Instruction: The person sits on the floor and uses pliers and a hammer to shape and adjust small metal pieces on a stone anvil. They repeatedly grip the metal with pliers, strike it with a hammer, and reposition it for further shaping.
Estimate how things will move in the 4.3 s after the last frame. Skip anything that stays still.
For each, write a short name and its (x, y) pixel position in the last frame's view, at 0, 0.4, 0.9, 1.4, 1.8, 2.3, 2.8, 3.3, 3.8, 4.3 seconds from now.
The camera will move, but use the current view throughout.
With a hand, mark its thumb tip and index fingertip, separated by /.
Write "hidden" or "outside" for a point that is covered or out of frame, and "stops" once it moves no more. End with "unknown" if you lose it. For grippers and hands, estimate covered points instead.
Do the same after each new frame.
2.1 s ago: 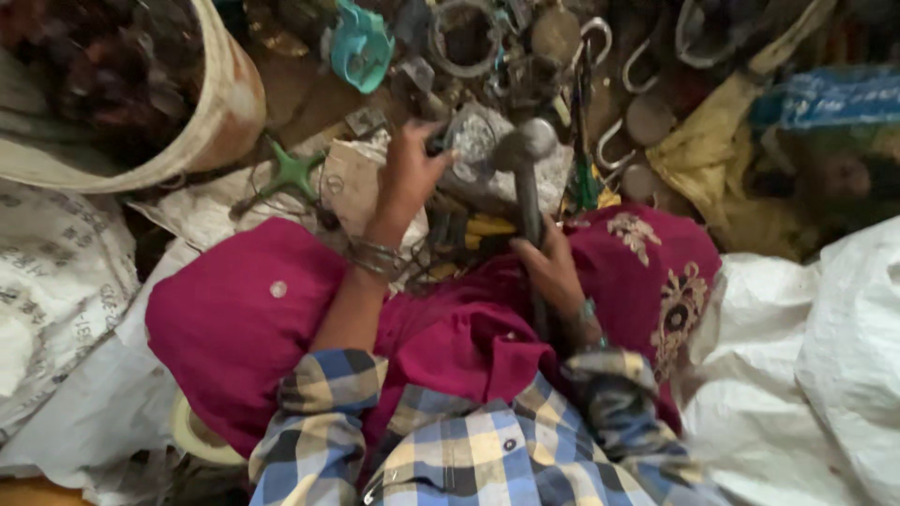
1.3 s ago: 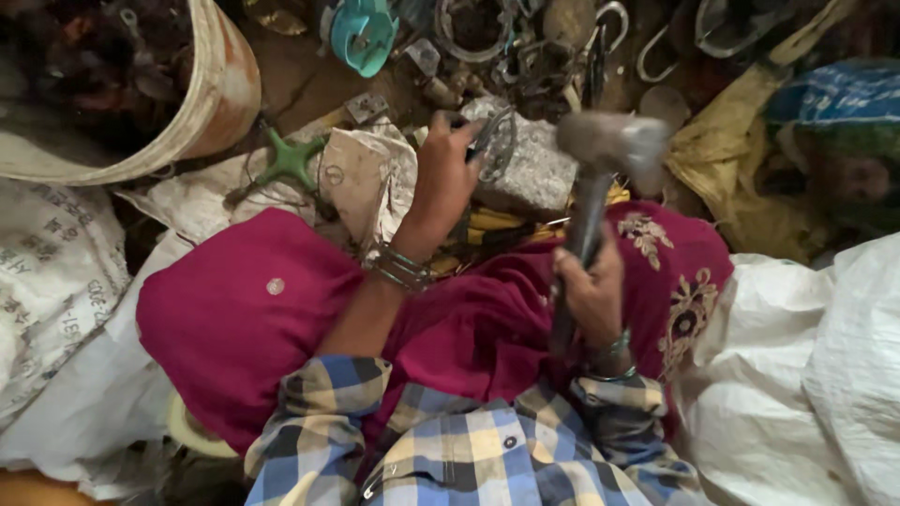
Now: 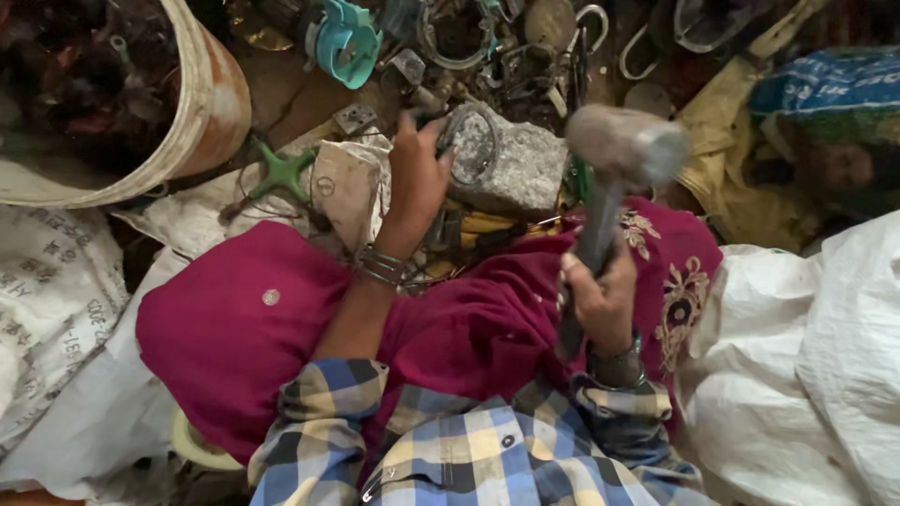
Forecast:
hammer: (607, 204) (534, 217) (543, 230) (504, 302) (504, 302) (504, 302) (504, 302) (504, 302) (534, 250) (520, 258)
grey metal ring piece: (471, 143) (469, 144) (472, 124) (526, 182) (522, 204) (483, 225) (501, 218) (484, 132) (470, 142) (473, 146)
left hand: (454, 152)/(444, 120) (449, 148)/(433, 111) (455, 139)/(453, 113) (495, 176)/(502, 156) (515, 203)/(527, 166) (502, 177)/(506, 144) (509, 197)/(510, 153) (457, 136)/(447, 128) (445, 160)/(422, 156) (442, 164)/(421, 155)
right hand: (571, 263)/(584, 235) (517, 245)/(523, 226) (520, 247)/(521, 247) (550, 219)/(585, 176) (531, 198)/(527, 177) (505, 201)/(498, 197) (537, 203)/(525, 188) (584, 197)/(615, 174) (541, 221)/(529, 231) (530, 252)/(547, 240)

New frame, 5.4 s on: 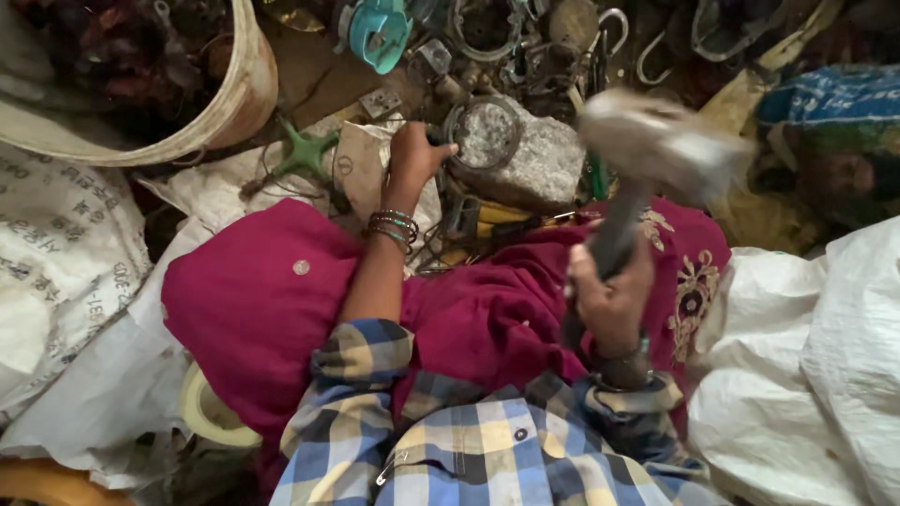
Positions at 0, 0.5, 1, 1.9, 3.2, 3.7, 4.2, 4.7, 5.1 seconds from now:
hammer: (630, 204) (514, 205) (544, 191) (530, 204) (566, 245) stops
grey metal ring piece: (482, 134) (475, 127) (473, 131) (470, 133) (626, 329) (727, 341) outside outside hidden
white woven sack: (809, 351) (809, 351) (809, 351) (809, 351) (809, 351) (809, 351) (809, 351) (809, 351) (814, 431)
left hand: (454, 150)/(433, 141) (449, 147)/(433, 143) (453, 149)/(430, 141) (450, 137)/(431, 128) (572, 286)/(578, 288) (544, 273)/(549, 272) (520, 235)/(524, 229) (793, 370)/(730, 367) (844, 387)/(793, 384)
right hand: (575, 254)/(596, 236) (508, 262)/(522, 236) (523, 236)/(543, 208) (517, 226)/(535, 198) (637, 292)/(628, 261) (711, 296)/(711, 278) outside outside outside

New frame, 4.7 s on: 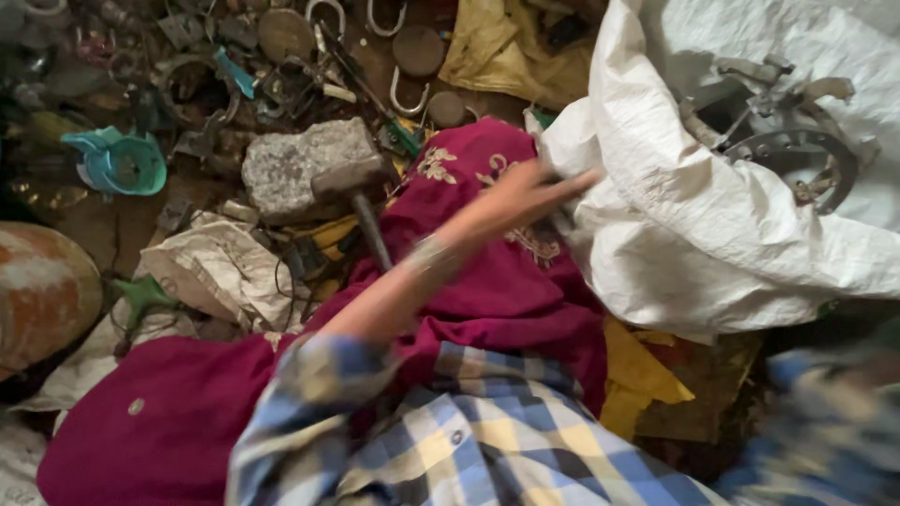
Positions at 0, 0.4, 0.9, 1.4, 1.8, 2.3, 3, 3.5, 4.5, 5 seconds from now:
hammer: (363, 211) (363, 211) (363, 211) (363, 211) (363, 211) (363, 211) (363, 211) (363, 211) (363, 211) (380, 225)
curved metal half-ring fragment: hidden hidden hidden (231, 170) (214, 156) (307, 201) (302, 192) (300, 199) (245, 224) (263, 229)
white woven sack: (731, 183) (727, 180) (653, 165) (642, 184) stops
left hand: (588, 181)/(567, 212) (641, 161)/(618, 186) (487, 157)/(490, 122) (242, 182)/(210, 167) (215, 169)/(201, 162) (292, 205)/(310, 201) (281, 202)/(296, 193) (285, 202)/(298, 193) (245, 227)/(249, 237) (260, 235)/(253, 252)
right hand: (842, 244)/(858, 229) (798, 248)/(810, 237) (679, 217)/(693, 200) (306, 194)/(280, 165) (313, 171)/(304, 162) (320, 173)/(305, 158) (338, 140)/(332, 151) (329, 155)/(323, 152) (330, 194)/(307, 171) (379, 239)/(380, 219)

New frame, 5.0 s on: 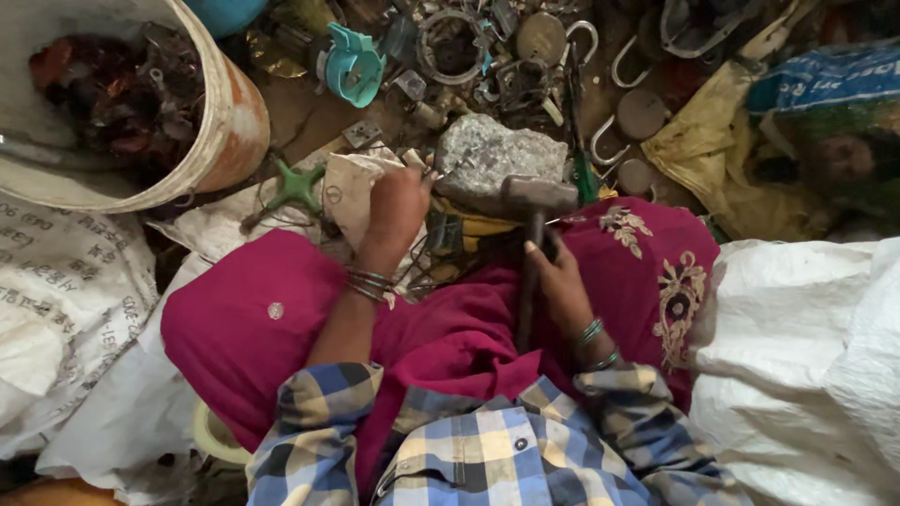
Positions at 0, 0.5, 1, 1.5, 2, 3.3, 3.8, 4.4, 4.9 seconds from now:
hammer: (536, 232) (545, 226) (543, 225) (542, 226) (543, 229) (516, 200) (583, 199) (583, 207) (579, 213)
curved metal half-ring fragment: (442, 173) (436, 171) (442, 163) (456, 192) (442, 160) (446, 176) (454, 172) stops
left hand: (436, 176)/(418, 186) (438, 172)/(423, 182) (449, 171)/(434, 180) (448, 204)/(449, 203) (441, 183)/(441, 183) (452, 167)/(437, 180) (448, 162)/(434, 172) (448, 168)/(436, 177) (450, 169)/(434, 176)
right hand: (530, 244)/(535, 226) (545, 233)/(531, 238) (538, 234)/(531, 240) (529, 239)/(534, 249) (530, 245)/(530, 244) (502, 230)/(514, 209) (552, 237)/(569, 222) stops

